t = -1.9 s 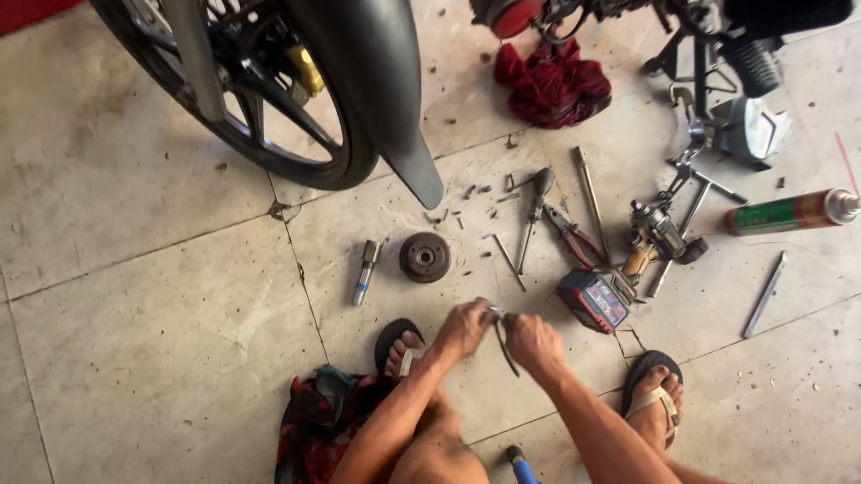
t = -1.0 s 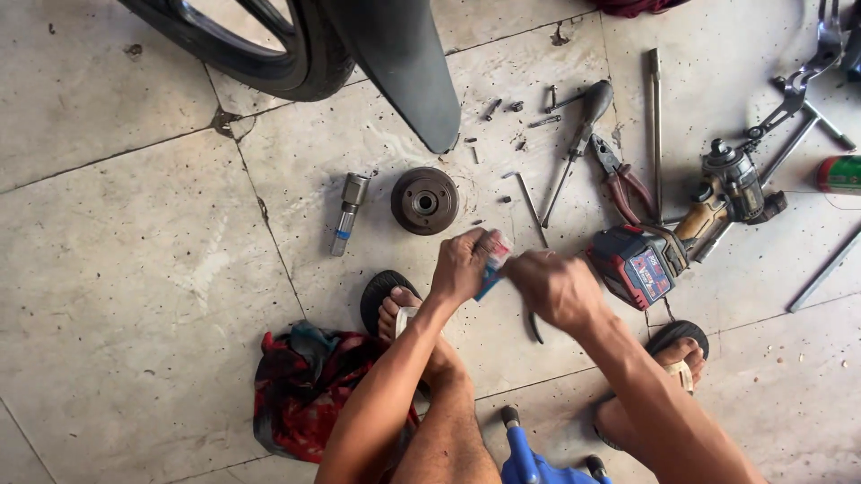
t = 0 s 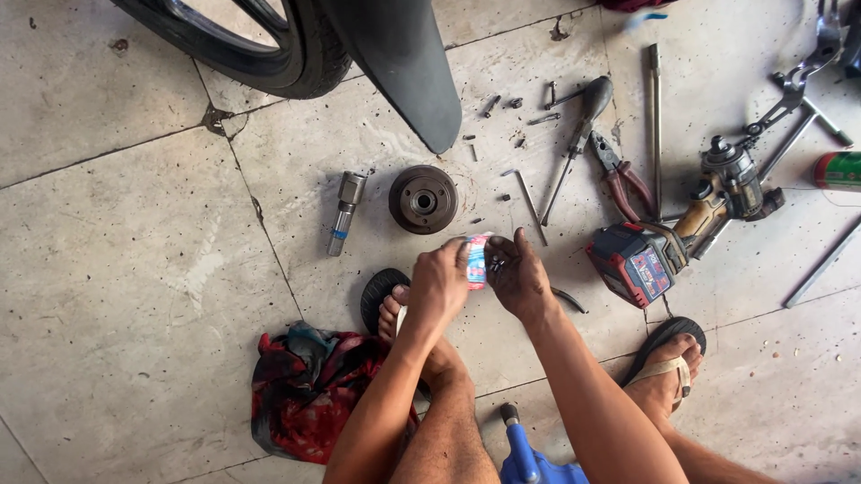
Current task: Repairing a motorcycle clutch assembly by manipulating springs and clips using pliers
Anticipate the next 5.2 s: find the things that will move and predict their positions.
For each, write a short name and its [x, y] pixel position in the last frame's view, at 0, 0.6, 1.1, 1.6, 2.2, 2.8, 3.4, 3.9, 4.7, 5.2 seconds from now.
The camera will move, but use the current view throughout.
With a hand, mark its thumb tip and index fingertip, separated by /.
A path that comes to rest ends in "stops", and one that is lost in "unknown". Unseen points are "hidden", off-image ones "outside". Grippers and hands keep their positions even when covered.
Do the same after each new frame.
small red, white and blue parts packet: [476, 261] [368, 262] [362, 273] [348, 278] stops
narrow blue and white packet strip: [644, 19] [838, 66] stops
tiny metal spring with cap: hidden hidden hidden hidden [509, 258] [484, 260] hidden hidden [500, 245] [485, 238]
left hand: [469, 244]/[472, 249] [346, 262]/[353, 257] [376, 263]/[355, 246] [447, 241]/[439, 173] [520, 272]/[513, 256] [494, 257]/[492, 255] [509, 201]/[510, 195] [518, 195]/[518, 189] [496, 244]/[495, 238] [482, 249]/[476, 224]
right hand: [525, 229]/[497, 239] [511, 227]/[504, 215] [555, 257]/[554, 239] [529, 237]/[534, 237] [516, 250]/[512, 255] [522, 248]/[519, 251] [521, 270]/[530, 260] [535, 266]/[541, 251] [504, 254]/[507, 244] [489, 242]/[493, 233]

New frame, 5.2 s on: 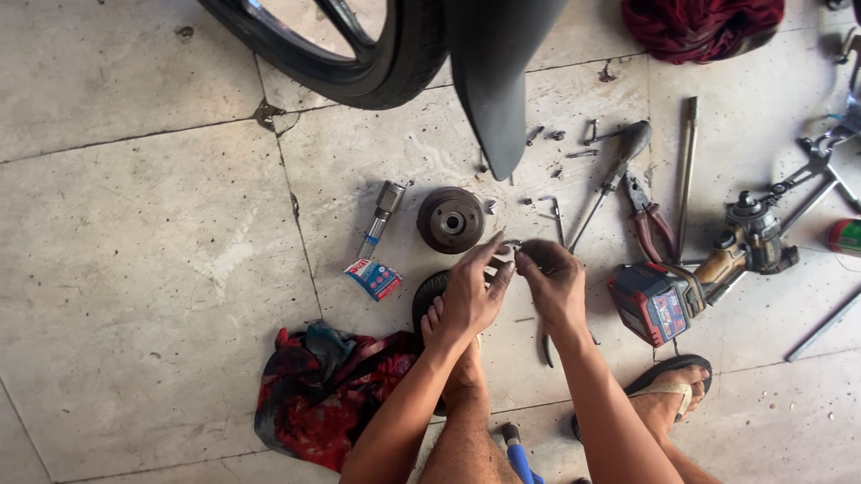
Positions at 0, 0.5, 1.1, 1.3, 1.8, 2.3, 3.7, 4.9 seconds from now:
thin-nosed pliers with dark handles: [543, 331] [543, 331] [543, 331] [543, 331] [543, 331] [543, 331] [564, 314] [470, 225]
round brown metal clutch assembly: [451, 221] [448, 218] [448, 214] [450, 212] [447, 212] [448, 214] [434, 206] [436, 210]
tiny metal spring with cap: [513, 251] [477, 241] [467, 215] [466, 211] [457, 210] hidden hidden hidden
left hand: [510, 262]/[504, 236] [445, 252]/[446, 187] [452, 251]/[441, 178] [451, 252]/[437, 178] [451, 251]/[435, 180] [456, 252]/[439, 182] [509, 234]/[501, 236] [406, 216]/[410, 208]
right hand: [516, 255]/[520, 247] [491, 234]/[490, 232] [469, 222]/[476, 213] [467, 220]/[470, 210] [458, 215]/[457, 206] [459, 213]/[463, 201] [560, 332]/[546, 328] [475, 241]/[467, 228]

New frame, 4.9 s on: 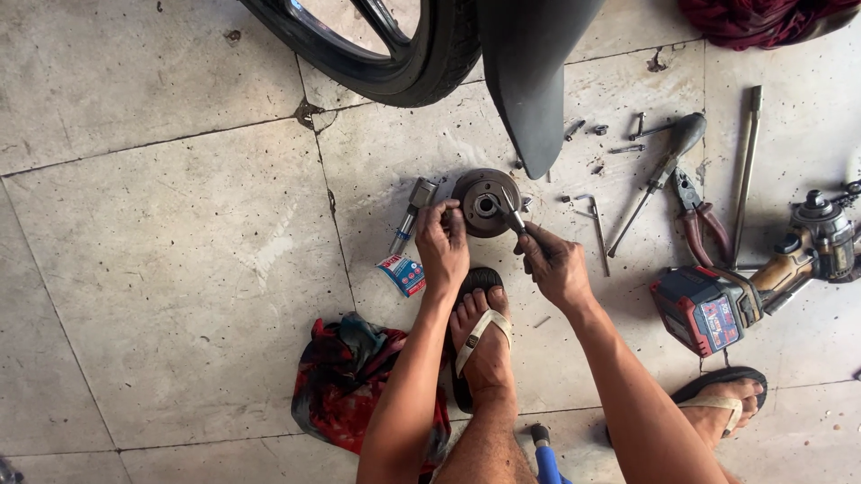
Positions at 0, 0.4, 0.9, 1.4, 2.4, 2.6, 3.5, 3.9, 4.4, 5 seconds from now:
thin-nosed pliers with dark handles: [518, 225] [516, 221] [538, 214] [579, 203] [561, 208] [562, 206] [558, 207] [565, 213] [574, 203] [559, 201]
round brown metal clutch assembly: [486, 203] [484, 203] [480, 202] [468, 201] [447, 205] stops
left hand: [454, 212]/[458, 203] [475, 211]/[460, 194] [475, 211]/[461, 192] [471, 212]/[457, 194] [466, 243]/[444, 186] [471, 241]/[448, 183] [479, 233]/[449, 179] [472, 241]/[449, 188] [484, 236]/[454, 185] [480, 238]/[447, 185]
right hand: [525, 238]/[516, 224] [520, 235]/[516, 220] [513, 236]/[510, 218] [511, 237]/[508, 214] [511, 244]/[501, 215] [509, 245]/[502, 212] [498, 252]/[496, 212] [497, 251]/[492, 217] [514, 248]/[503, 216] [504, 248]/[496, 210]

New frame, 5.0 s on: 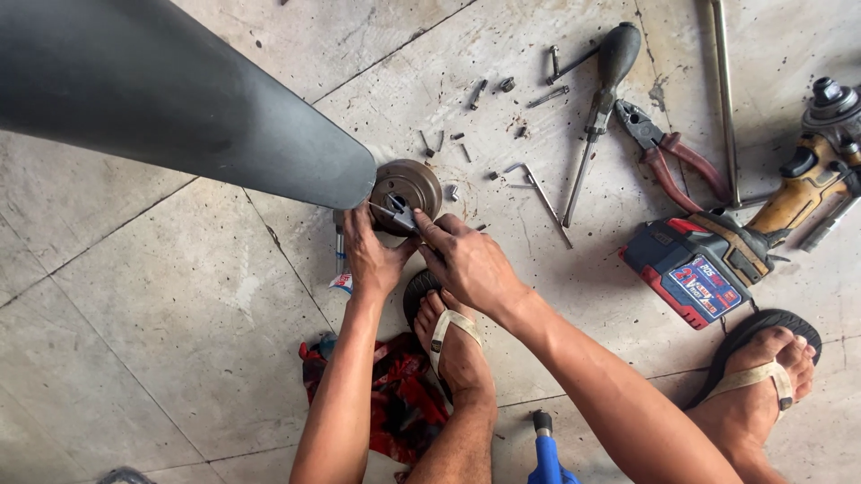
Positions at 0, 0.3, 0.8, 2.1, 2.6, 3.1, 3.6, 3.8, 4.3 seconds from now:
thin-nosed pliers with dark handles: [408, 221] [411, 223] [404, 226] [404, 191] [419, 216] [410, 211] stops
left hand: [427, 234]/[372, 191] [427, 235]/[371, 190] [416, 234]/[374, 189] [422, 226]/[385, 202] [422, 226]/[384, 201] [421, 224]/[384, 202] [421, 226]/[384, 202] [415, 232]/[388, 210] [396, 212]/[373, 193]
right hand: [426, 252]/[414, 212] [422, 248]/[412, 214] [421, 254]/[409, 217] [424, 195]/[423, 208] [434, 232]/[428, 225] [433, 232]/[424, 214] [432, 235]/[421, 216] stops

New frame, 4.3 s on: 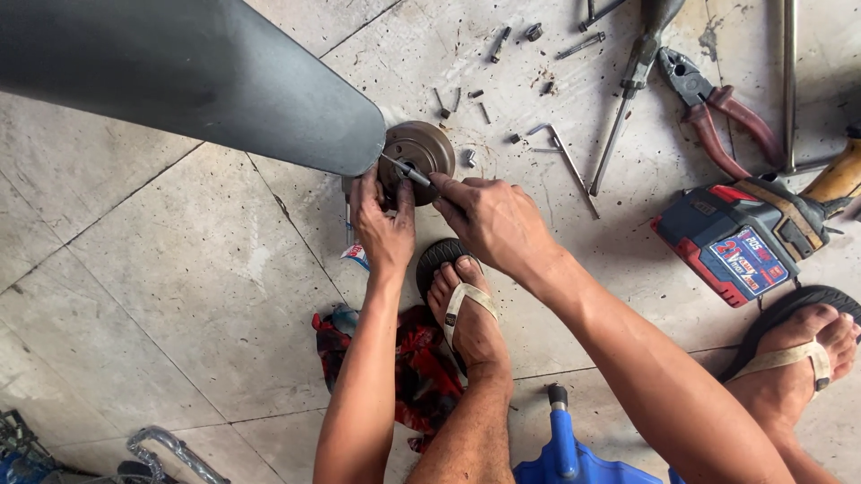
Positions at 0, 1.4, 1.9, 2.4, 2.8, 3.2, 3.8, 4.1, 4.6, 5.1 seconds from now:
thin-nosed pliers with dark handles: [420, 177] [414, 192] [415, 189] [416, 187] [387, 171] [302, 202] [300, 200] [294, 221] [315, 229] [318, 230]
left hand: [406, 180]/[381, 160] [436, 209]/[375, 164] [436, 206]/[378, 167] [437, 202]/[385, 171] [440, 192]/[392, 148] [444, 185]/[405, 154] [445, 187]/[403, 156] [445, 186]/[404, 150] [415, 167]/[407, 157] [417, 161]/[405, 166]
right hand: [442, 204]/[429, 181] [443, 222]/[422, 180] [437, 222]/[417, 177] [440, 224]/[425, 185] [436, 191]/[429, 164] [422, 173]/[418, 156] [432, 165]/[438, 168] [443, 195]/[442, 169] [456, 191]/[449, 171] [457, 185]/[449, 169]

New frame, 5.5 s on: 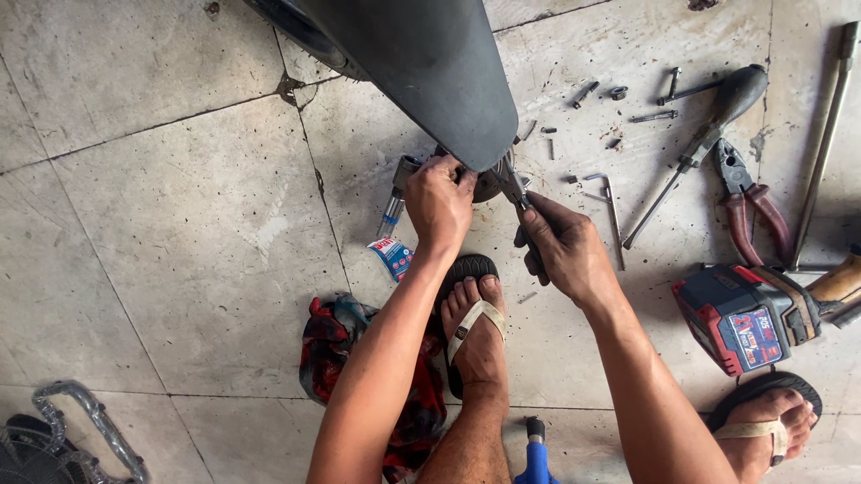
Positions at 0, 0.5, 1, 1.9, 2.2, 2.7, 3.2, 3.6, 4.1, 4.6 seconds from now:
thin-nosed pliers with dark handles: [517, 195] [557, 214] [547, 228] stops
tiny metal spring with cap: hidden hidden [497, 230] [506, 203] [508, 193] [510, 170] [525, 182] [534, 203] [543, 226] [531, 225]
left hand: [472, 171]/[471, 163] [480, 178]/[464, 178] [500, 243]/[499, 236] [468, 170]/[468, 165] [475, 154]/[472, 162] [494, 168]/[487, 165] [463, 183]/[471, 178] [503, 243]/[491, 231] [527, 231]/[526, 224] [525, 230]/[531, 226]
right hand: [530, 212]/[520, 195] [556, 236]/[568, 207] [514, 236]/[501, 234] [510, 206]/[510, 203] [512, 196]/[513, 192] [513, 176]/[513, 165] [530, 188]/[533, 178] [598, 228]/[604, 220] [553, 236]/[550, 224] [542, 234]/[538, 225]

